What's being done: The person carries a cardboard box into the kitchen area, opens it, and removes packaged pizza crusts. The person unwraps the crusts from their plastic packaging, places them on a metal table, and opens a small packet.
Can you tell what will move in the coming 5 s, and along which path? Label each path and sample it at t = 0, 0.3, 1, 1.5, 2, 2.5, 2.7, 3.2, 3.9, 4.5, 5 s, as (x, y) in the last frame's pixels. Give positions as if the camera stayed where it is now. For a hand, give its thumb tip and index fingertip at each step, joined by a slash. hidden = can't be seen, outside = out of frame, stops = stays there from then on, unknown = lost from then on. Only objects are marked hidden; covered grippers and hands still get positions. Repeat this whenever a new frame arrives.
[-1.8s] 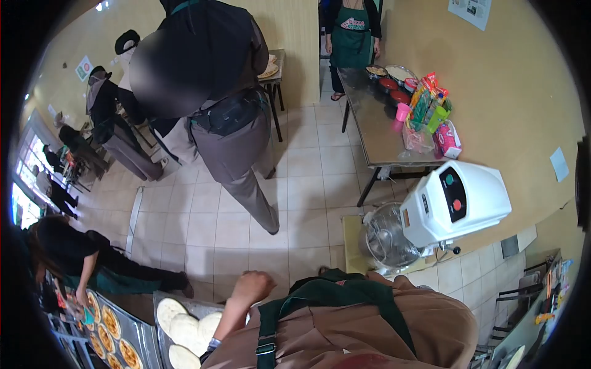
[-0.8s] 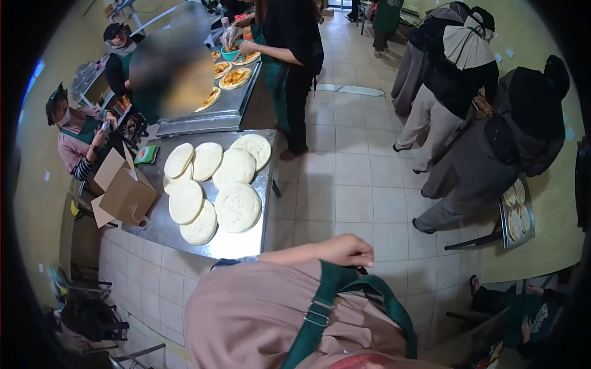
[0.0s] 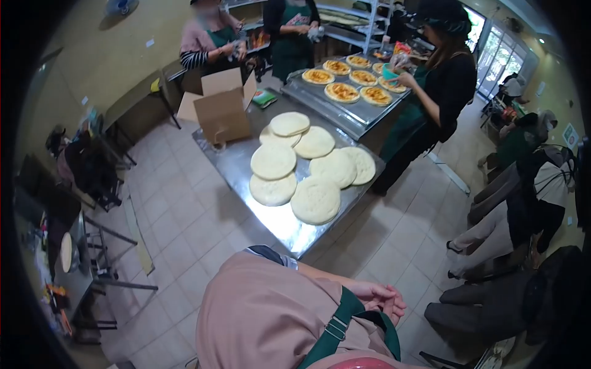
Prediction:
green packet of plastic gloves: (264, 98) (264, 98) (264, 98) (264, 98) (264, 98) (264, 98) (264, 98) (264, 98) (264, 98) (263, 93) (286, 119)
left hand: (397, 295)/(404, 306) (380, 305)/(390, 314) (372, 343)/(405, 327) (378, 334)/(402, 338) (377, 326)/(402, 330) (379, 331)/(401, 315) (377, 307)/(399, 266) (342, 234)/(355, 207) (284, 178)/(277, 174) (280, 176)/(278, 174) (273, 141)/(264, 144)
right hand: (389, 287)/(389, 278) (381, 303)/(379, 299) (408, 319)/(403, 306) (409, 307)/(397, 286) (413, 332)/(404, 298) (389, 331)/(401, 301) (371, 306)/(381, 280) (323, 224)/(323, 202) (286, 110)/(284, 109) (267, 96)/(268, 98) (305, 124)/(306, 126)

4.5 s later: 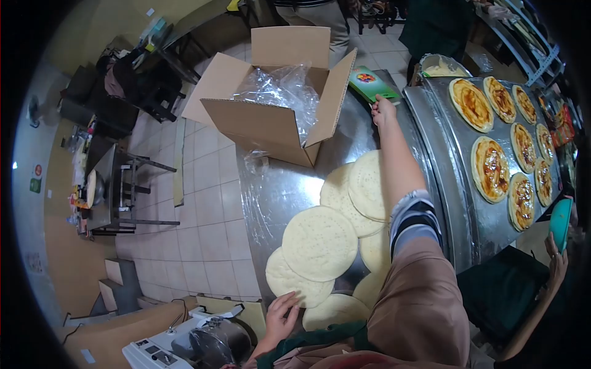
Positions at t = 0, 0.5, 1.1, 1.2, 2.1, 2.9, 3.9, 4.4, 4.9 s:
green packet of plastic gloves: (371, 86) (350, 275) outside outside (336, 366) (337, 347) (331, 341) (328, 354) (342, 364)
left hand: (297, 307)/(297, 300) (291, 310)/(289, 276) (238, 358)/(265, 349) (253, 365)/(280, 358) (310, 327)/(344, 322) (308, 318)/(337, 303) (300, 324)/(329, 311) (306, 318)/(338, 310) (326, 330)/(365, 330)
right hand: (376, 93)/(377, 99) (374, 301)/(372, 305) outside/(292, 360) (293, 367)/(288, 355) outside (351, 365)/(356, 360) (344, 351)/(343, 339) outside outside/(357, 368)

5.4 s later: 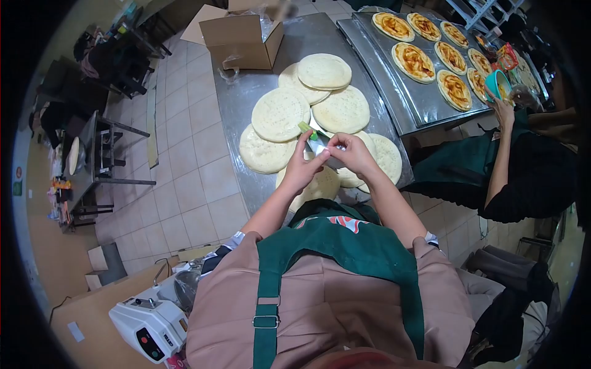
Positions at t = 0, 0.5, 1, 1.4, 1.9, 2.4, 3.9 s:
green packet of plastic gloves: (312, 138) (313, 140) (321, 152) (326, 153) (326, 147) (323, 138) (325, 142)
clear plastic glove: (319, 149) (327, 152) (324, 148) (323, 142) (328, 147) (337, 142) (347, 156)
left hand: (328, 154)/(313, 132) (315, 143)/(313, 138) (316, 136)/(315, 135) (320, 136)/(316, 132) stops
right hand: (327, 150)/(329, 149) (328, 153)/(329, 140) (333, 142)/(336, 139) (337, 134)/(340, 135) (333, 143)/(331, 130) (349, 119)/(346, 122) (343, 132)/(340, 129)

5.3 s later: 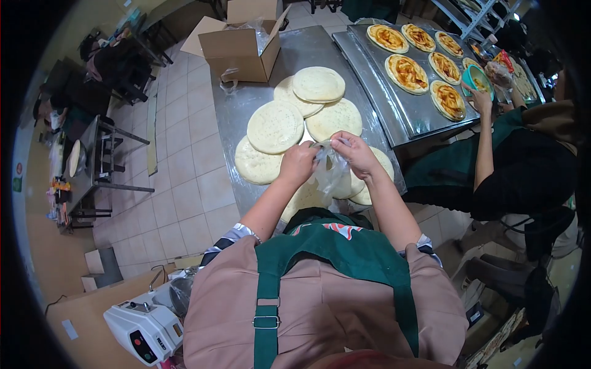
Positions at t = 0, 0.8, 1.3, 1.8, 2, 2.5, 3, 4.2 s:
green packet of plastic gloves: (319, 155) (313, 144) (350, 140) (374, 119) (387, 121) (379, 126) stops
clear plastic glove: (332, 172) (367, 190) (365, 186) (399, 167) (422, 146) (433, 142) (350, 185) hidden
left hand: (316, 159)/(317, 152) (314, 145)/(303, 142) (319, 142)/(323, 142) (344, 174)/(342, 168) (333, 186)/(332, 182) (371, 251)/(384, 229) (329, 230)/(322, 221) (348, 234)/(344, 220)
right hand: (332, 142)/(330, 144) (349, 162)/(352, 150) (376, 141)/(364, 139) (385, 124)/(383, 120) (397, 124)/(408, 111) (405, 121)/(406, 110) (359, 183)/(341, 162) (369, 194)/(358, 190)

